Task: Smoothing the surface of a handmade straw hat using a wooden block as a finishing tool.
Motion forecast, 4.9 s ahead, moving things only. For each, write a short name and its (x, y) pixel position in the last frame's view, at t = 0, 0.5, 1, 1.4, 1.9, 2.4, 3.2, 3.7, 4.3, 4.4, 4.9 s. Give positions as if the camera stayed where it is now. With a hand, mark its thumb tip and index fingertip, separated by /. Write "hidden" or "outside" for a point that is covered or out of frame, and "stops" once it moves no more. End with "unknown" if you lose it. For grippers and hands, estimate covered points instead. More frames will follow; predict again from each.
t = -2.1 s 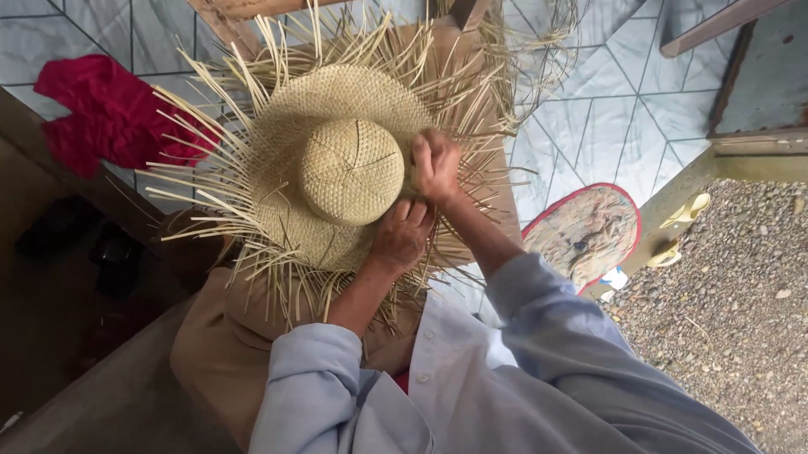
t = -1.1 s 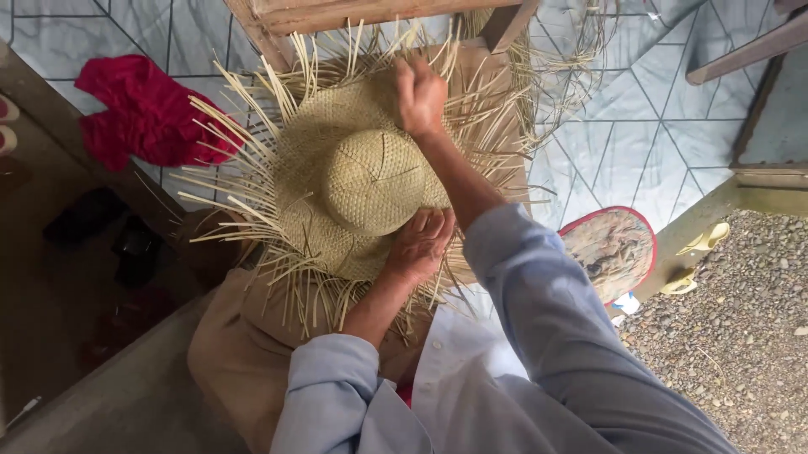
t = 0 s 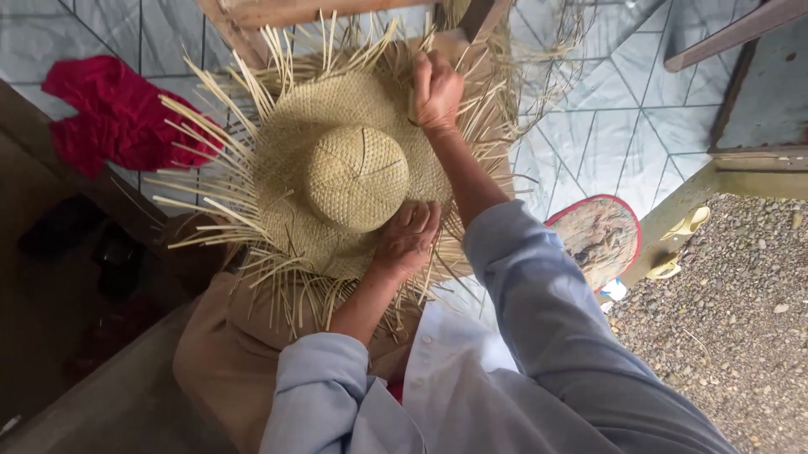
woven straw hat: (351, 174) (351, 169) (353, 171) (354, 169) (352, 170) (352, 167) (350, 171) (351, 196) (370, 201) (359, 191) (348, 177)
small wooden block: (418, 103) (429, 119) (419, 157) (420, 151) (394, 110) (406, 92) (436, 110) (468, 165) (559, 277) (581, 261) (430, 198)
left hand: (426, 221)/(437, 201) (428, 219)/(436, 205) (426, 219)/(434, 205) (428, 221)/(436, 202) (421, 222)/(435, 198) (419, 222)/(436, 197) (409, 221)/(399, 193) (386, 199)/(302, 149) (395, 229)/(390, 163) (425, 216)/(424, 198) (435, 238)/(442, 223)
right hand: (421, 62)/(418, 73) (431, 85)/(428, 94) (411, 113)/(409, 124) (413, 112)/(410, 120) (397, 70)/(390, 73) (416, 51)/(403, 70) (443, 46)/(441, 70) (459, 110)/(458, 138) (577, 233)/(552, 247) (586, 217)/(567, 230) (436, 156)/(433, 163)

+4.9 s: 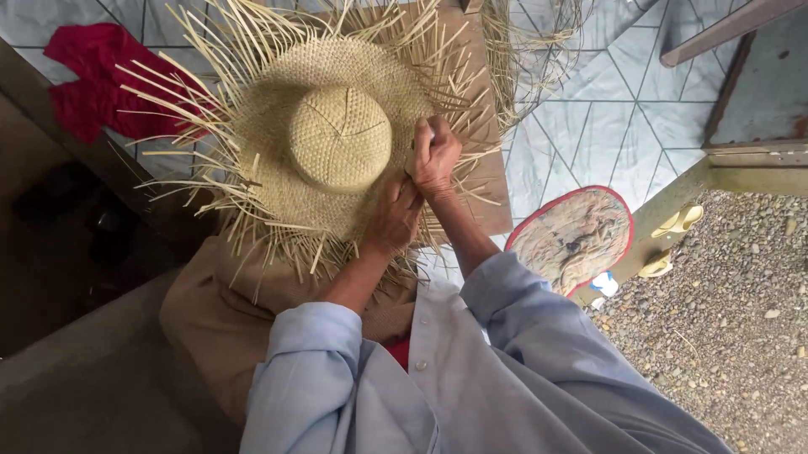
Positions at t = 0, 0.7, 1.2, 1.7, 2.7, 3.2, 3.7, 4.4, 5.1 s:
small wooden block: (417, 161) (417, 157) (393, 98) (380, 64) (403, 121) (407, 137) (405, 138) (417, 120) (412, 76)
left hand: (420, 203)/(427, 188) (402, 190)/(404, 191) (402, 191)/(408, 173) (404, 188)/(407, 173) (398, 185)/(408, 168) (401, 177)/(407, 165) (400, 185)/(406, 169) (400, 177)/(407, 165) (403, 180)/(408, 162)
right hand: (423, 117)/(420, 128) (425, 109)/(413, 122) (400, 58)/(388, 65) (373, 31)/(373, 41) (411, 74)/(402, 90) (415, 95)/(407, 105) (409, 90)/(404, 96) (433, 75)/(421, 90) (417, 35)/(414, 47)

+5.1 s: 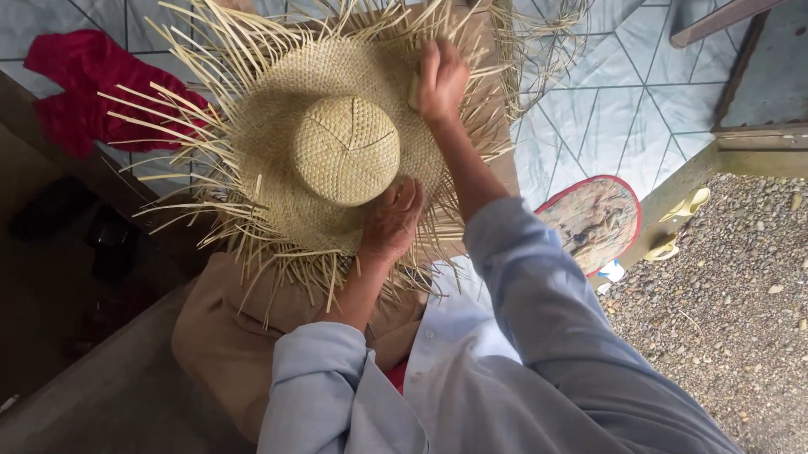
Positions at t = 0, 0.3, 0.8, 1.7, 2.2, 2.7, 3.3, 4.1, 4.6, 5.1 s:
small wooden block: (420, 92) (428, 151) (434, 151) (431, 131) (428, 104) (409, 77) (387, 69) (421, 156) (415, 124) (418, 96)
right hand: (425, 51)/(420, 61) (438, 104)/(429, 118) (454, 115)/(443, 131) (447, 88)/(446, 83) (442, 59)/(434, 82) (419, 33)/(409, 31) (392, 23)/(380, 33) (429, 109)/(415, 119) (422, 84)/(409, 91) (420, 60)/(415, 67)

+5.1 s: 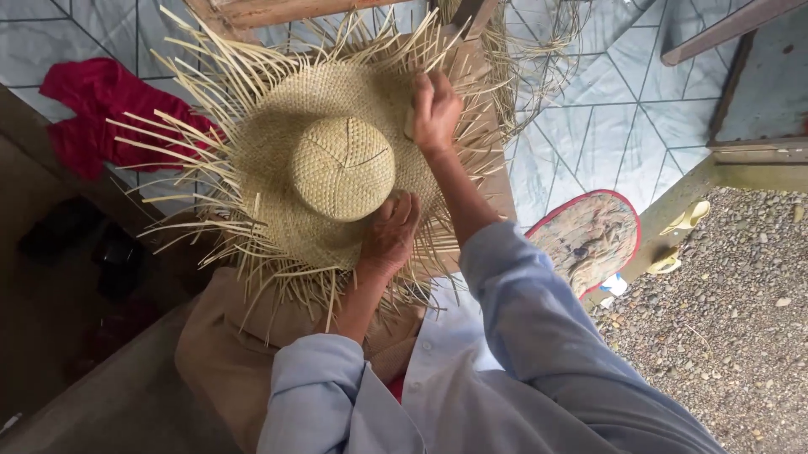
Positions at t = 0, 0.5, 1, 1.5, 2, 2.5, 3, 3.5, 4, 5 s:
woven straw hat: (338, 165) (338, 166) (336, 167) (340, 163) (338, 162) (344, 176) (361, 205) (363, 179) (358, 173) (354, 166)
small wooden block: (415, 122) (412, 102) (422, 124) (427, 111) (395, 101) (451, 130) (504, 242) (489, 202) (432, 184) (418, 150)
left hand: (407, 218)/(416, 198) (405, 218)/(414, 197) (404, 214)/(413, 196) (406, 213)/(415, 195) (406, 216)/(416, 194) (397, 206)/(328, 160) (379, 235)/(337, 129) (435, 219)/(436, 219) (426, 230)/(433, 215) (420, 224)/(423, 210)
right hand: (416, 89)/(412, 94) (420, 62)/(413, 69) (443, 88)/(431, 104) (443, 76)/(428, 88) (398, 61)/(388, 75) (434, 74)/(441, 101) (503, 195)/(496, 217) (509, 157)/(493, 167) (439, 135)/(433, 146) (423, 113)/(412, 125)

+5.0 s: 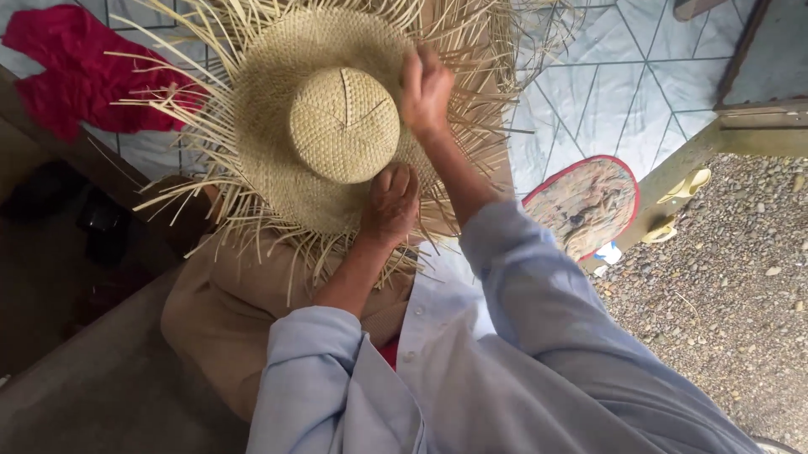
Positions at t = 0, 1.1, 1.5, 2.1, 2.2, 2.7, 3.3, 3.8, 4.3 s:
small wooden block: (408, 103) (393, 61) (392, 67) (398, 81) (383, 40) (407, 79) (413, 75) (417, 100) (418, 129)
left hand: (411, 185)/(414, 170) (409, 186)/(413, 160) (414, 185)/(415, 157) stops
right hand: (412, 60)/(401, 76) (404, 11)/(394, 31) (395, 22)/(385, 33) (404, 37)/(392, 51) outside/(380, 14) (403, 36)/(401, 43) (418, 34)/(412, 41) (433, 52)/(418, 66) (438, 84)/(423, 95)

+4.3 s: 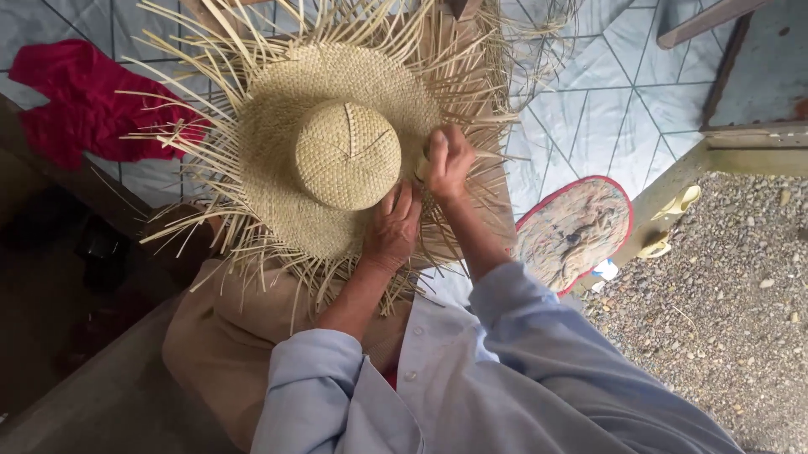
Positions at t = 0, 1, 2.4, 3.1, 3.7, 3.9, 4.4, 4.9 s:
small wooden block: (427, 165) (442, 174) (430, 137) (432, 152) (437, 138) (434, 95) (407, 77) (401, 116)
right hand: (446, 124)/(430, 133) (459, 132)/(450, 143) (449, 93)/(432, 107) (447, 102)/(435, 119) (456, 93)/(439, 108) (448, 52)/(433, 66) (416, 36)/(406, 44) (398, 72)/(391, 87)

